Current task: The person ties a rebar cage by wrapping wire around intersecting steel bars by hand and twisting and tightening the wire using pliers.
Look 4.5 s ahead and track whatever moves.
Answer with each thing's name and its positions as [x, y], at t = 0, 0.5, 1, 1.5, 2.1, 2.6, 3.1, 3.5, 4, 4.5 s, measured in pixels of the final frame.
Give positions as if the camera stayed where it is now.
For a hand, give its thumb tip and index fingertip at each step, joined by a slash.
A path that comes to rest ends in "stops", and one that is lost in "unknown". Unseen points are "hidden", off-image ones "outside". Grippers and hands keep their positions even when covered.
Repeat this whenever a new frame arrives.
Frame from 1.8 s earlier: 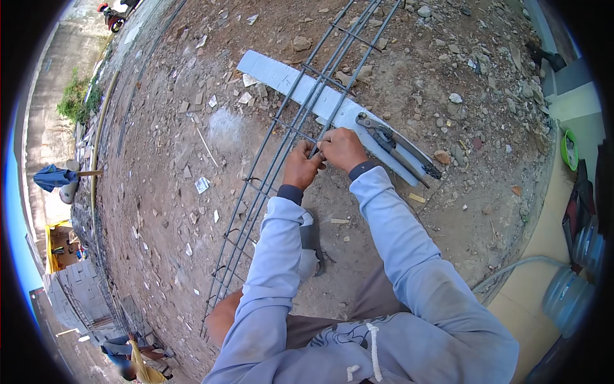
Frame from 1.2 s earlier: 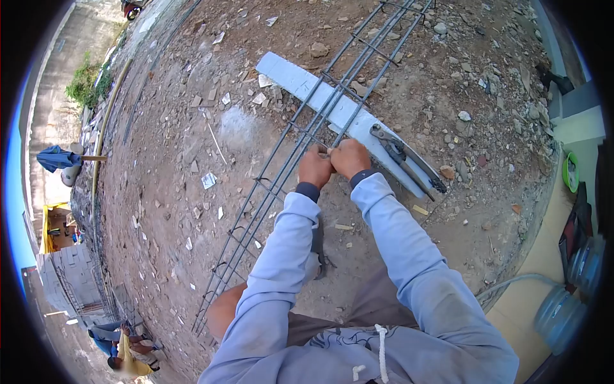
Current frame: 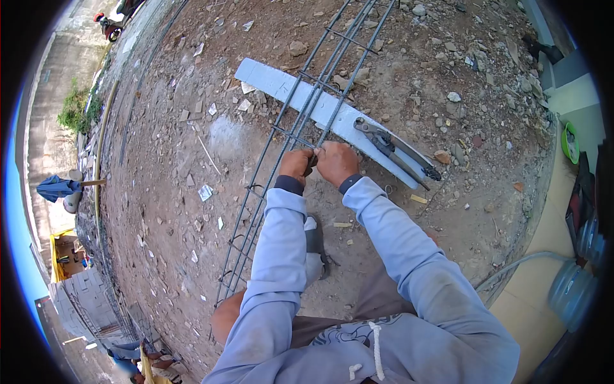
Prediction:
dark metal pliers: [390, 146] [390, 146] [390, 146] [390, 146] [390, 146] [390, 146] [387, 150] [360, 163] [353, 146] [350, 150]
thin tie wire: [315, 152] [314, 152] [316, 152] [323, 157] [317, 149] [328, 159] [344, 167] [331, 164] stops
left hand: [311, 148]/[313, 152] [307, 149]/[309, 148] [310, 158]/[308, 151] [316, 174]/[316, 153] [309, 174]/[311, 153] [315, 173]/[311, 154] [332, 164]/[335, 156] [325, 163]/[320, 153] [323, 167]/[322, 154] [323, 166]/[324, 154]
right hand: [318, 149]/[326, 155] [317, 150]/[325, 156] [318, 150]/[325, 154] [332, 171]/[336, 169] [323, 140]/[330, 137] [337, 162]/[344, 164] [399, 184]/[408, 151] [371, 183]/[380, 176] [379, 160]/[352, 132] [374, 159]/[359, 135]

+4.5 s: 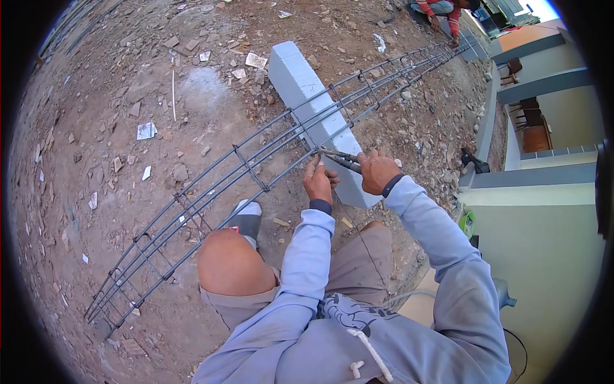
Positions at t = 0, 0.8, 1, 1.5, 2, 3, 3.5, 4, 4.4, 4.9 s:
dark metal pliers: [349, 161] [351, 174] [351, 179] [351, 185] [354, 175] [353, 178] stops
thin tie wire: [324, 167] [378, 256] [378, 254] [376, 248] hidden hidden hidden [382, 242] hidden hidden
left hand: [321, 163]/[320, 155] [342, 154]/[343, 155] [341, 155]/[343, 159] [337, 159]/[348, 161] [341, 154]/[347, 157] [340, 158]/[347, 159] [345, 157]/[349, 163] [338, 159]/[346, 157] [341, 155]/[345, 158] [335, 155]/[343, 162]
right hand: [370, 175]/[363, 155] [362, 205]/[375, 176] [363, 202]/[372, 188] [354, 203]/[353, 211] [367, 192]/[380, 172] [361, 205]/[374, 177] [364, 193]/[371, 186] [352, 203]/[355, 212] [361, 200]/[376, 182] [356, 196]/[360, 201]

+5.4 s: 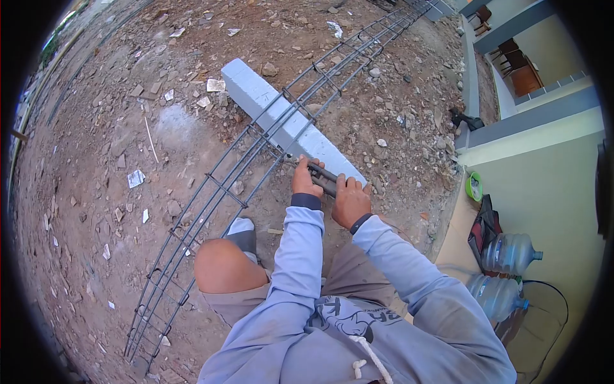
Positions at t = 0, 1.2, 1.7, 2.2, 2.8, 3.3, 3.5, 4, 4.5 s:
dark metal pliers: [323, 178] [347, 194] [398, 169] [391, 148] [375, 128] [363, 114] [358, 109] stops
thin tie wire: hidden [360, 185] [406, 192] [363, 104] [340, 119] [352, 133] [355, 131] [330, 127] [318, 120]
left hand: [301, 156]/[310, 158] [360, 177]/[356, 178] [405, 154]/[402, 152] [337, 93]/[342, 100] [335, 113]/[337, 121] [350, 130]/[347, 137] [350, 130]/[348, 135] [310, 125]/[306, 130] [315, 119]/[310, 121]
right hand: [340, 200]/[345, 181] [372, 228]/[364, 224] [412, 174]/[403, 167] [388, 147]/[388, 139] [338, 91]/[340, 87] [345, 83]/[345, 78] [354, 115]/[348, 118] [348, 131]/[342, 134] [326, 124]/[319, 123]

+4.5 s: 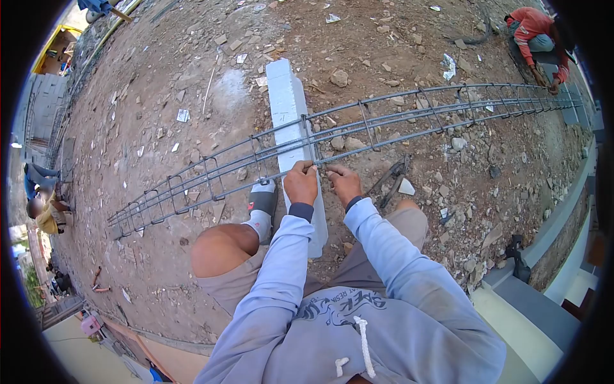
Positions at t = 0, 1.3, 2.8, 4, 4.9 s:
right hand: [330, 175]/[327, 169] [324, 169]/[326, 165] [319, 166]/[325, 165] [316, 164]/[322, 160] [314, 165]/[322, 159]

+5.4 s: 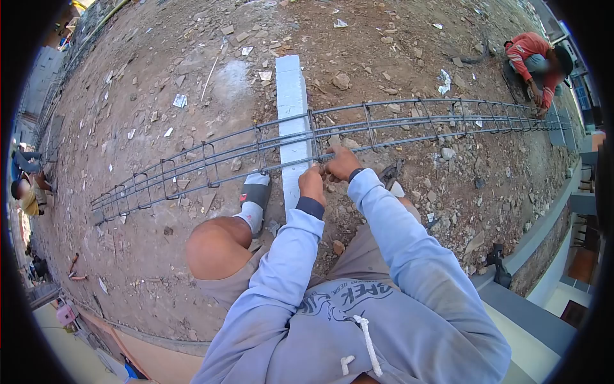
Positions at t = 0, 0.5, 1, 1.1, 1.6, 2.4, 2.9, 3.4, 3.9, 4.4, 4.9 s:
left hand: [312, 163]/[323, 166] [307, 156]/[318, 160] [309, 157]/[322, 162] [310, 158]/[323, 164] [308, 155]/[317, 154] [311, 155]/[317, 152] [314, 156]/[323, 150] stops
right hand: [328, 167]/[329, 152] [331, 168]/[330, 165] [331, 167]/[331, 164] [332, 167]/[332, 165] [332, 167]/[330, 160] [336, 154]/[336, 151] [322, 150]/[325, 151] [314, 141]/[320, 147] [315, 153]/[315, 149] [325, 164]/[320, 150] [325, 166]/[326, 163]

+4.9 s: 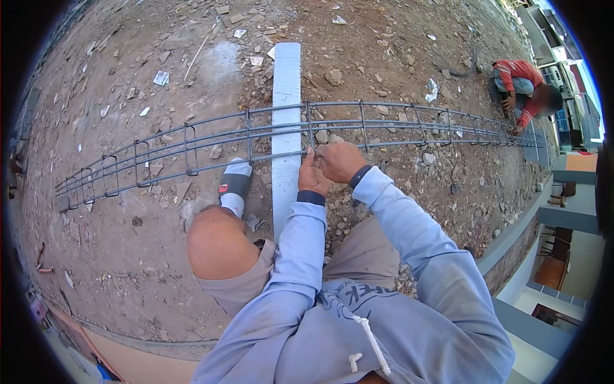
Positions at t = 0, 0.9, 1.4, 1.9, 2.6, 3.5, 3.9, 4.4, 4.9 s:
dark metal pliers: [375, 172] [375, 172] [370, 176] [380, 178] [366, 187] [350, 164] [350, 159] [349, 188] [344, 203]
thin tie wire: [316, 156] [320, 170] [315, 164] [316, 162] [317, 162] [319, 164] [317, 164] [317, 167] [348, 249]
left hand: [309, 149]/[316, 144] [308, 152]/[317, 154] [309, 153]/[318, 160] [311, 152]/[322, 154] [313, 155]/[320, 154] [317, 159]/[317, 162] [316, 159]/[317, 161] [310, 161]/[320, 163] [336, 165]/[337, 167]
right hand: [322, 160]/[322, 158] [327, 176]/[321, 183] [359, 182]/[367, 186] [379, 178]/[377, 183] [365, 201]/[359, 204] [364, 176]/[370, 165] [363, 166]/[369, 150] [347, 195]/[352, 199] [342, 217]/[358, 206]

